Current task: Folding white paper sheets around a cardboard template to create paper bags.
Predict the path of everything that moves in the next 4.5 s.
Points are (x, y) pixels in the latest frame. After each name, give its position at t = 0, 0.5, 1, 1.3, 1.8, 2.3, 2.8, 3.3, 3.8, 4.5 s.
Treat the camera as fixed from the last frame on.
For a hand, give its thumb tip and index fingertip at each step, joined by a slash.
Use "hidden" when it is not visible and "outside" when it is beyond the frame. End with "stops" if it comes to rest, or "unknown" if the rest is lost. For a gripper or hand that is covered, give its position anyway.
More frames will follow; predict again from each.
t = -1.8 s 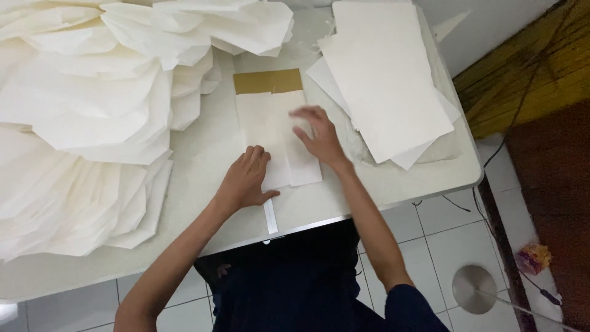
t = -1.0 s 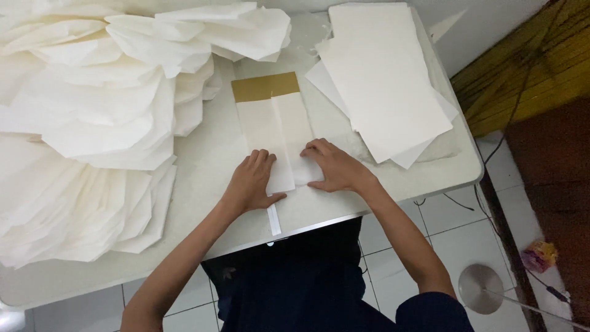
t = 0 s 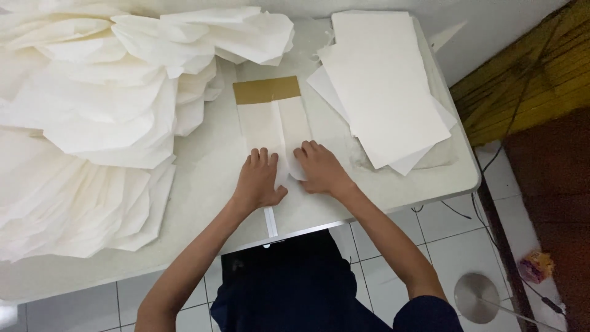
left hand: (280, 192)/(272, 162) (281, 162)/(273, 162) (271, 165)/(282, 147) (276, 169)/(286, 147) (268, 155)/(286, 140) (271, 156)/(273, 137) (272, 155)/(270, 134) (272, 156)/(268, 127) (274, 155)/(260, 122) (275, 154)/(287, 135)
right hand: (302, 183)/(297, 157) (295, 170)/(298, 158) (295, 157)/(295, 150) (298, 158)/(297, 150) (297, 155)/(298, 150) (290, 162)/(293, 143) (300, 150)/(302, 149) (297, 146)/(300, 147) (297, 146)/(300, 144) (303, 154)/(296, 146)

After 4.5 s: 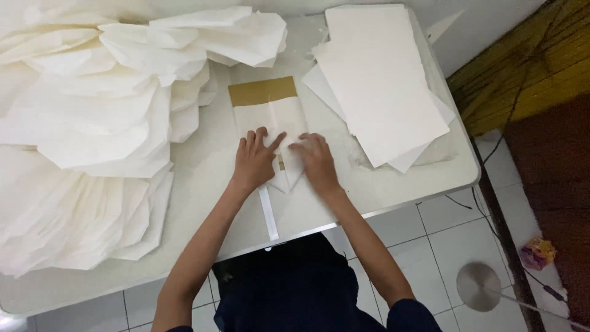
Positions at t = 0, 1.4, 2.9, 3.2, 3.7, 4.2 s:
left hand: (272, 156)/(283, 136) (275, 156)/(264, 145) (279, 137)/(270, 123) (280, 138)/(274, 131) (280, 143)/(280, 138) (280, 157)/(279, 158)
right hand: (300, 155)/(293, 147) (289, 141)/(270, 133) (266, 172)/(268, 154) (265, 171)/(269, 154) (264, 171)/(273, 154) (292, 166)/(289, 149)

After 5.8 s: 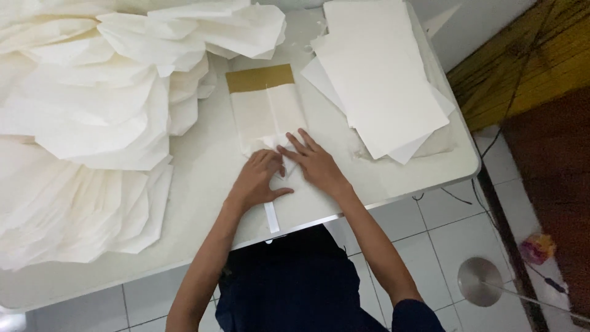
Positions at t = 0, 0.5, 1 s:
left hand: (291, 192)/(281, 176) (284, 172)/(281, 169) (275, 167)/(267, 161)

